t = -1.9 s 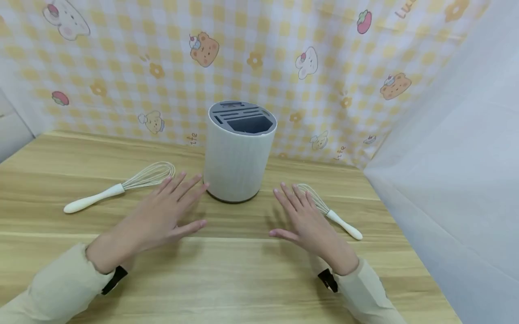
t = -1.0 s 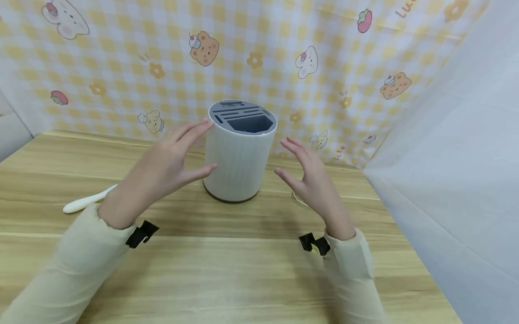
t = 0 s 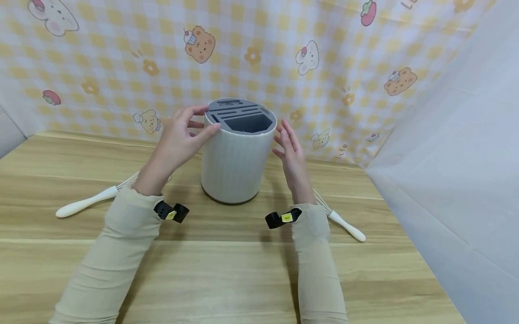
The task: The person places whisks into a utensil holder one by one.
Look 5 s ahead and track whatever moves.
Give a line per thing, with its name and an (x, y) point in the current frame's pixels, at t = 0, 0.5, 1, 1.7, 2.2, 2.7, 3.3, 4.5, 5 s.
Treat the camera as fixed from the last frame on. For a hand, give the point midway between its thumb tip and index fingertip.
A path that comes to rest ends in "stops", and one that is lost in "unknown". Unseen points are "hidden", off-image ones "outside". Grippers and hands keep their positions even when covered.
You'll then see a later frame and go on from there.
white cylindrical utensil holder: (237, 153) (237, 152) (238, 153) (238, 154) (238, 156) (240, 159) (238, 163) (237, 170) (236, 172)
right hand: (280, 123) (273, 122) (271, 123) (272, 127) (273, 130) (275, 134) (275, 139) (275, 149) (275, 152)

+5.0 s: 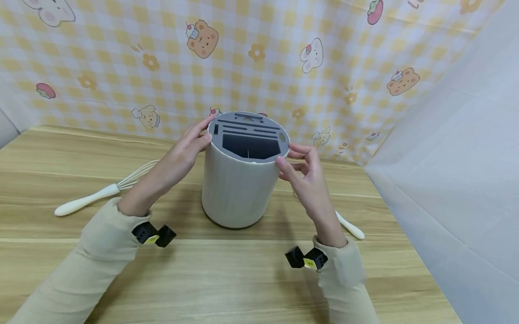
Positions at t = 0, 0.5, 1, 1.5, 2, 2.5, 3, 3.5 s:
white cylindrical utensil holder: (242, 173) (242, 175) (242, 177) (242, 180) (243, 183) stops
left hand: (210, 122) (209, 124) (208, 126) (208, 128) (209, 132) stops
right hand: (280, 152) (281, 156) (283, 159) (283, 161) (285, 167) (289, 158) (292, 150) (289, 151)

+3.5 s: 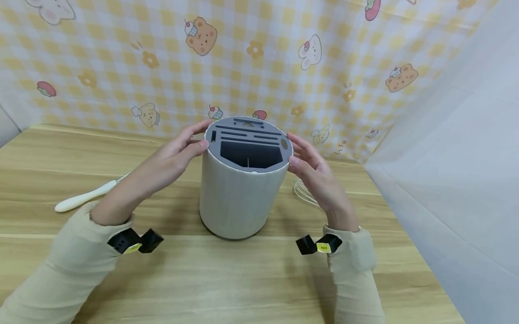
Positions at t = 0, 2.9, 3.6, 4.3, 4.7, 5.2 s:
white whisk: (114, 184) (121, 173) (139, 145) (147, 98) (140, 76) (169, 74)
left hand: (206, 129) (121, 179) (139, 145) (142, 102) (139, 77) (170, 72)

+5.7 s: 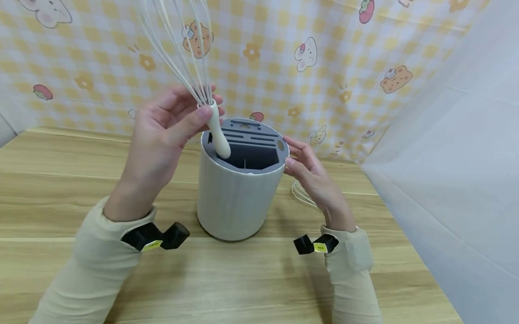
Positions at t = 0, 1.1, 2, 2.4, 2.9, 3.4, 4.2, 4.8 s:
white whisk: (206, 100) (221, 128) (223, 152) (224, 153) (230, 154) (234, 152) stops
left hand: (207, 99) (222, 116) (214, 107) (215, 103) (231, 123) (239, 137) (220, 131) (211, 138)

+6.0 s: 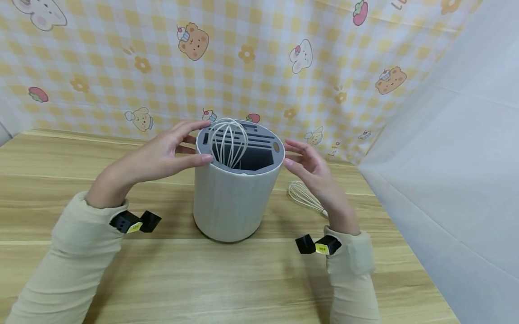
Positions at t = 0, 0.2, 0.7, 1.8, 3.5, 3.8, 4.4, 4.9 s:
white whisk: (321, 209) (321, 209) (321, 209) (323, 208) (324, 193) (328, 186) (338, 163) (351, 144)
right hand: (283, 151) (298, 150) (320, 161) (316, 207) (319, 194) (322, 185) (337, 161) (354, 142)

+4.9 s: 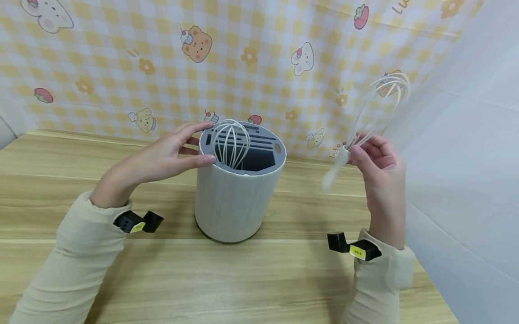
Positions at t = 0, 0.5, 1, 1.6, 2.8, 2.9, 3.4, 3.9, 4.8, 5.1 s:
white whisk: (351, 146) (361, 138) (334, 139) (300, 144) (273, 152) (273, 152) (271, 154) (267, 155) (257, 156) (257, 158)
right hand: (355, 144) (367, 137) (340, 138) (306, 141) (277, 149) (278, 148) (279, 148) (274, 147) stops

